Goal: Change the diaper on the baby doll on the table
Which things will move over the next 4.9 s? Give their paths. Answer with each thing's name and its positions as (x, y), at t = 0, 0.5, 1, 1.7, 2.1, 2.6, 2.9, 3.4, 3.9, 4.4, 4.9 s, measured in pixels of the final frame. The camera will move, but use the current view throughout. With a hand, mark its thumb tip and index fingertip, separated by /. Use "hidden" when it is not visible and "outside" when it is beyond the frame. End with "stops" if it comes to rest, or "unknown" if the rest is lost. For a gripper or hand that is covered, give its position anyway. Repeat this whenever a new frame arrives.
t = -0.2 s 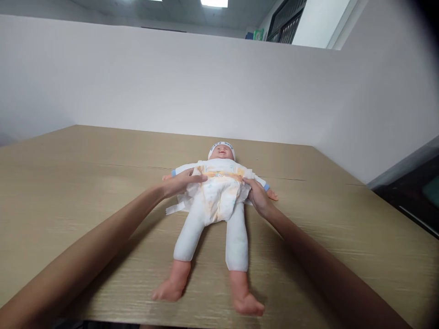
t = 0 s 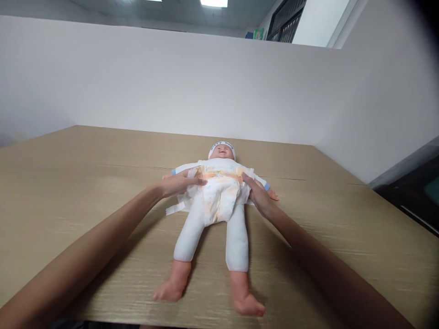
white diaper with orange print: (219, 194) (217, 198) (216, 198) (211, 212) stops
left hand: (208, 184)/(208, 180) (202, 178)/(207, 178) (198, 169)/(203, 173) (246, 208)/(242, 194) (244, 213)/(246, 193) (246, 210)/(240, 197) (241, 195)/(237, 189) (242, 195)/(238, 183) stops
right hand: (240, 174)/(234, 175) (240, 177)/(234, 173) (241, 177)/(235, 176) (250, 201)/(250, 201) (244, 209)/(256, 212) (248, 187)/(254, 195) (244, 184)/(248, 193) (248, 186)/(248, 194) (239, 185)/(238, 192) (234, 185)/(241, 191) (239, 188)/(244, 192)

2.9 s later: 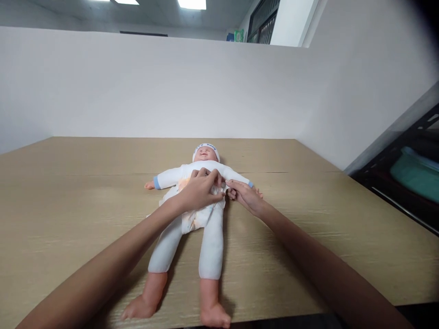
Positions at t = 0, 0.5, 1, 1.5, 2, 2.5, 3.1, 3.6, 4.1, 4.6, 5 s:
white diaper with orange print: (195, 214) (195, 214) (195, 214) (195, 213) (195, 213) (199, 213) (200, 202) (193, 211) (191, 209) (194, 207) (196, 205)
left hand: (222, 194)/(219, 188) (223, 193)/(219, 182) (225, 194)/(218, 184) (224, 194)/(218, 183) (223, 194)/(219, 184) (219, 190)/(221, 186) (168, 203)/(160, 202) (163, 200)/(153, 209) (155, 205)/(159, 198) (157, 198)/(157, 193) (157, 199)/(156, 193)
right hand: (225, 182)/(231, 191) (227, 184)/(230, 191) (220, 183)/(221, 191) (215, 184)/(224, 190) (219, 186)/(226, 191) (222, 187)/(231, 191) (227, 188)/(233, 188) (171, 206)/(166, 213) (174, 196)/(171, 200) (172, 195)/(173, 204) (172, 189)/(178, 198)

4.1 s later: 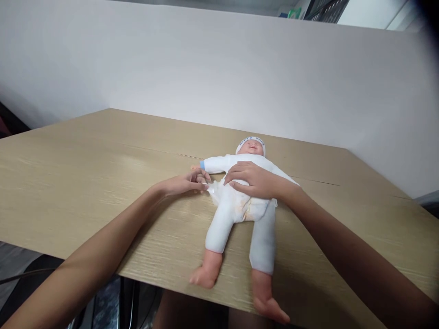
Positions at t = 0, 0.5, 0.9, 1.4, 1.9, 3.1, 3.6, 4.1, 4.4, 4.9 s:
left hand: (211, 188)/(211, 182) (213, 182)/(210, 177) (212, 183)/(209, 177) (212, 182)/(212, 175) (214, 177)/(213, 170) (215, 176)/(215, 170) (213, 175)/(214, 169) (213, 176)/(213, 170) (213, 176)/(214, 170) (220, 173)/(221, 170)
right hand: (231, 184)/(225, 187) (225, 182)/(223, 191) (225, 176)/(226, 186) (223, 178)/(231, 187) (224, 175)/(226, 186) (226, 173)/(229, 172) (226, 176)/(223, 178) (220, 181)/(234, 189) (227, 175)/(228, 184) (241, 178)/(232, 170)

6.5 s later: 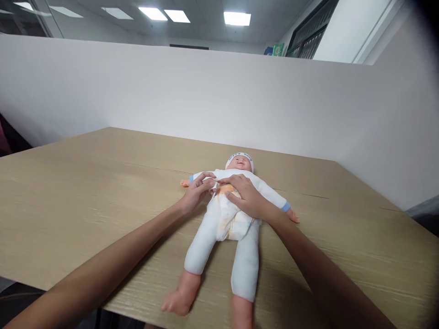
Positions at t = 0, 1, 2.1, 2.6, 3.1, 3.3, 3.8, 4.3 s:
left hand: (216, 183)/(215, 180) (228, 185)/(223, 182) (233, 189)/(223, 183) (230, 189)/(224, 183) (227, 190)/(223, 183) (219, 187)/(218, 184) (217, 191)/(216, 194) (220, 188)/(213, 194)
right hand: (227, 193)/(218, 184) (233, 190)/(220, 180) (234, 188)/(220, 181) (228, 187)/(220, 181) (228, 188)/(219, 182) (232, 189)/(220, 179) (262, 201)/(261, 192) (259, 198)/(258, 200)

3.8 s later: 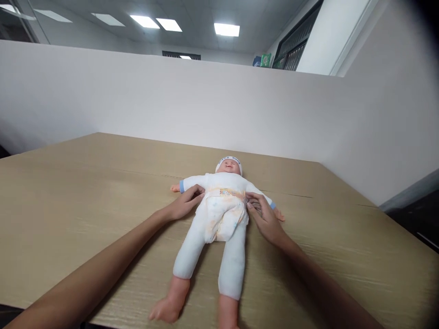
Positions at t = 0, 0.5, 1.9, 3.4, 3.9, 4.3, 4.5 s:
white diaper with orange print: (223, 212) (224, 213) (225, 214) (224, 218) stops
left hand: (206, 195)/(205, 198) (208, 192)/(202, 198) (218, 236)/(202, 238) (212, 232)/(208, 225) (211, 232)/(209, 229) (211, 231)/(212, 227) (206, 231)/(208, 233)
right hand: (249, 202)/(249, 194) (246, 200)/(246, 202) (231, 247)/(237, 246) (235, 232)/(240, 235) (236, 231)/(245, 239) (234, 233)/(239, 242) (234, 232)/(235, 238)

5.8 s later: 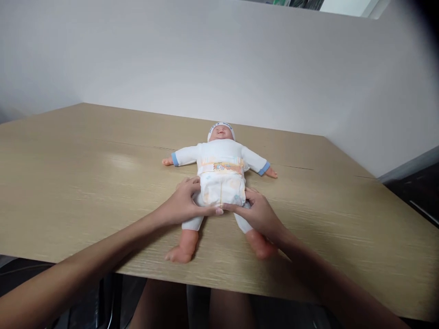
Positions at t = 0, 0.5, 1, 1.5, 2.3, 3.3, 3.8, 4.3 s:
left hand: (221, 207)/(215, 197) (214, 207)/(211, 199) (205, 213)/(211, 194) (209, 209)/(211, 199) (211, 211)/(210, 199) (211, 189)/(208, 199) (208, 194)/(209, 199) (206, 217)/(214, 188)
right hand: (224, 204)/(226, 196) (226, 212)/(229, 204) (225, 213)/(229, 203) (224, 213)/(229, 202) (220, 212)/(221, 197) (226, 198)/(225, 196) (229, 200)/(224, 197) (224, 219)/(230, 206)

